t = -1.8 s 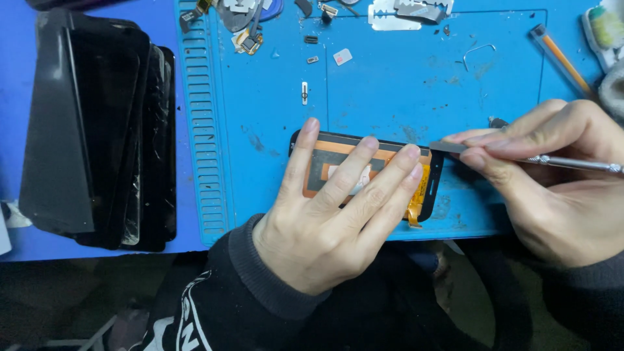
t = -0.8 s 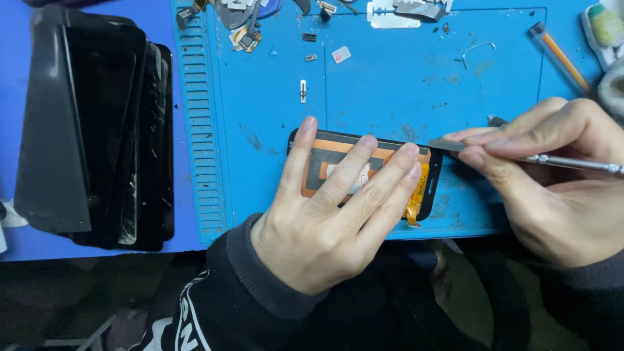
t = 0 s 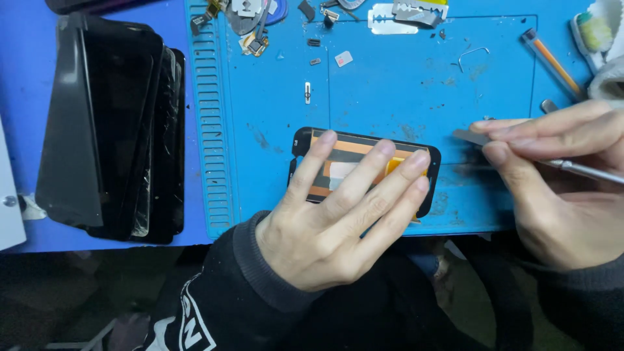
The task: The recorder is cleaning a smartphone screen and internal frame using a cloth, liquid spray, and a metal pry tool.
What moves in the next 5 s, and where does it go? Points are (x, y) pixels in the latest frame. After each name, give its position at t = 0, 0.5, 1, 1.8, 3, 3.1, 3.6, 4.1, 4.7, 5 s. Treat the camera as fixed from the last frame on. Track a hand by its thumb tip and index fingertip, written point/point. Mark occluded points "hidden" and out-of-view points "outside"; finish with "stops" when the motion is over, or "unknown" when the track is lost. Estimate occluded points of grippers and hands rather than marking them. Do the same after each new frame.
Samsung phone screen with orange backing: (365, 173) (371, 182) (371, 176) (366, 176) (351, 153) stops
metal pry tool: (592, 173) (562, 263) (545, 236) (519, 194) (600, 149) stops
dirty gray cleaning rag: (609, 86) (609, 86) (609, 86) (609, 86) outside outside (413, 295) (387, 261) (220, 289) (170, 284)
left hand: (396, 210)/(415, 177) (379, 258)/(410, 241) (380, 265)/(399, 247) (390, 250)/(394, 208) (398, 288)/(404, 227) (398, 295)/(410, 243) (392, 339)/(396, 317) (340, 339)/(359, 306) outside/(142, 347) outside/(76, 349)
right hand: (497, 139)/(523, 153) (506, 188)/(515, 172) (549, 193)/(564, 177) (532, 207)/(543, 189) outside (614, 303)/(613, 285) (465, 303)/(460, 287) (456, 250)/(452, 241) (196, 320)/(191, 285) unknown

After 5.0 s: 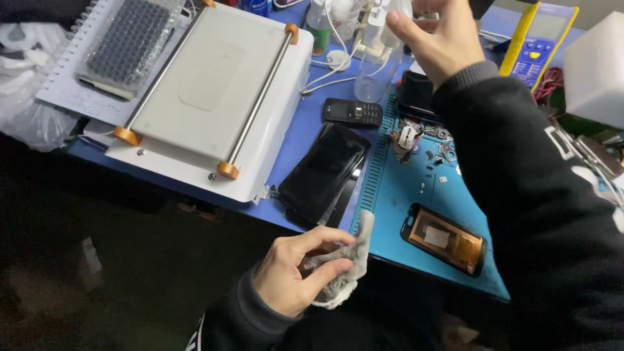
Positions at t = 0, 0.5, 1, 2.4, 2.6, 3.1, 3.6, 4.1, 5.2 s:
Samsung phone screen with orange backing: (444, 240) (444, 240) (444, 240) (444, 240) (444, 240) (444, 240) (453, 235) (449, 246) (461, 225)
dirty gray cleaning rag: (343, 265) (343, 260) (357, 295) (355, 254) (390, 263) (499, 349) (609, 322) (574, 261) (525, 295)
clear spray bottle: (381, 57) (440, 181) (427, 339) (374, 90) stops
left hand: (347, 265)/(348, 249) (329, 250)/(340, 231) (347, 285)/(363, 258) (337, 240)/(352, 224) (376, 244)/(393, 230) (487, 325)/(486, 309) (461, 242)/(459, 198) (455, 261)/(444, 201) (493, 218)/(496, 213)
right hand: (391, 27)/(406, 9) (451, 171)/(448, 165) (436, 349)/(407, 314) unknown

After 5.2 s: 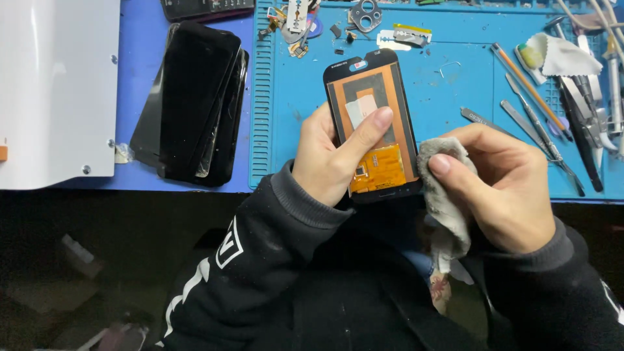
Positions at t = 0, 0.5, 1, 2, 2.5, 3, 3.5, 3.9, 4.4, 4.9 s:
Samsung phone screen with orange backing: (373, 127) (372, 129) (369, 133) (361, 133) (378, 142) (373, 135) (376, 138) (376, 142) (371, 142) (377, 151)
dirty gray cleaning rag: (447, 200) (442, 206) (434, 208) (420, 192) (430, 119) (431, 162) (431, 168) (431, 172) (428, 181) (431, 131)
left hand: (383, 117)/(393, 105) (379, 116)/(387, 105) (378, 112)/(383, 106) (367, 111)/(371, 111) (387, 124)/(398, 112) (383, 119)/(391, 114) (390, 121)/(401, 114) (393, 126)/(401, 116) (383, 121)/(391, 122) (394, 133)/(403, 127)
right hand: (438, 162)/(434, 154) (437, 167)/(433, 157) (412, 177)/(415, 176) (407, 139)/(415, 147) (425, 72)/(431, 83) (422, 140)/(420, 138) (423, 116)/(421, 113) (426, 121)/(420, 118) (417, 139)/(411, 132) (421, 97)/(414, 94)

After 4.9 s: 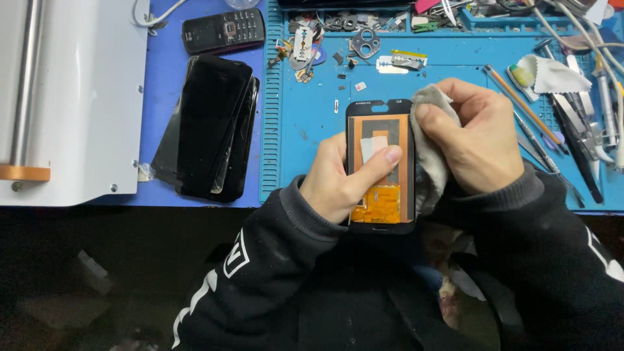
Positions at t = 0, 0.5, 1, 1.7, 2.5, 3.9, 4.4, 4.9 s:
Samsung phone screen with orange backing: (380, 167) (383, 167) (380, 158) (366, 146) (427, 165) (422, 165) (404, 185) (394, 175)
dirty gray cleaning rag: (431, 149) (439, 165) (443, 194) (446, 253) (579, 220) (519, 231) (500, 217) (493, 207)
left hand: (394, 154)/(403, 147) (394, 151)/(404, 147) (391, 144)/(392, 158) (368, 125)/(378, 121) (408, 170)/(420, 142) (349, 186)/(368, 171) (380, 240)/(374, 157) (370, 207)/(369, 128)
right hand: (420, 118)/(414, 114) (420, 139)/(418, 136) (420, 170)/(421, 169) (419, 255)/(422, 250) (549, 180)/(543, 167) (498, 170)/(482, 179) (465, 166)/(455, 160) (457, 165)/(463, 142)

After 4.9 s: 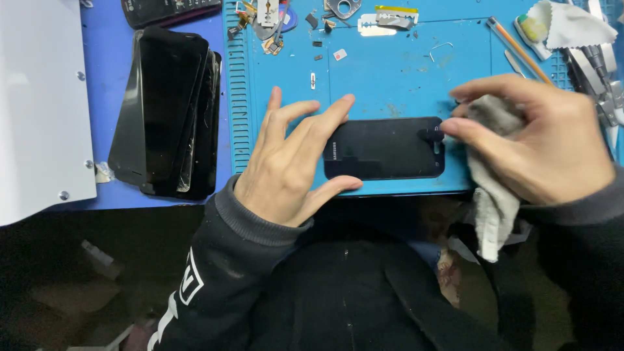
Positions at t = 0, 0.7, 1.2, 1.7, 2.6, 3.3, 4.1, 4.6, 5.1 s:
Samsung phone screen with orange backing: (383, 148) (380, 129) stops
dirty gray cleaning rag: (492, 175) (450, 244) (422, 247) (363, 245) (219, 237) (160, 273) (155, 240) (143, 230) (298, 215)
clear spray bottle: outside outside outside outside outside (280, 270) outside outside outside
left hand: (356, 187)/(345, 98) (419, 245)/(435, 200) (413, 261)/(406, 220) (329, 252)/(325, 228) (184, 250)/(221, 212) (116, 280)/(152, 213) (114, 241)/(149, 188) (101, 218)/(134, 179) (256, 200)/(263, 152)
right hand: (452, 132)/(458, 104) (452, 260)/(461, 237) (474, 228)/(459, 196) (407, 180)/(396, 169) outside (228, 292)/(235, 240) outside outside (337, 186)/(330, 161)

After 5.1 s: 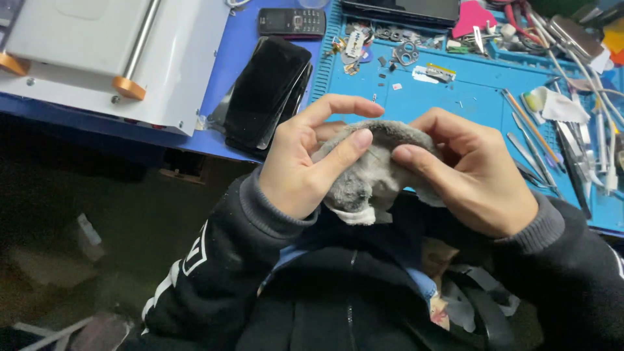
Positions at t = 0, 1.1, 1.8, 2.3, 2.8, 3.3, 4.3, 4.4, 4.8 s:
dirty gray cleaning rag: (372, 171) (479, 238) (538, 205) (486, 163) (482, 164) (488, 163) (483, 172) stops
left hand: (366, 139)/(375, 114) (448, 232)/(452, 217) (461, 186)/(475, 142) (454, 180)/(465, 113) (452, 182)/(462, 112) (452, 182)/(461, 115) (450, 182)/(455, 126) stops
right hand: (401, 161)/(396, 147) (499, 229)/(495, 223) (528, 213)/(515, 194) (493, 183)/(477, 159) (490, 186)/(473, 160) (489, 186)/(472, 156) (485, 186)/(469, 159) stops

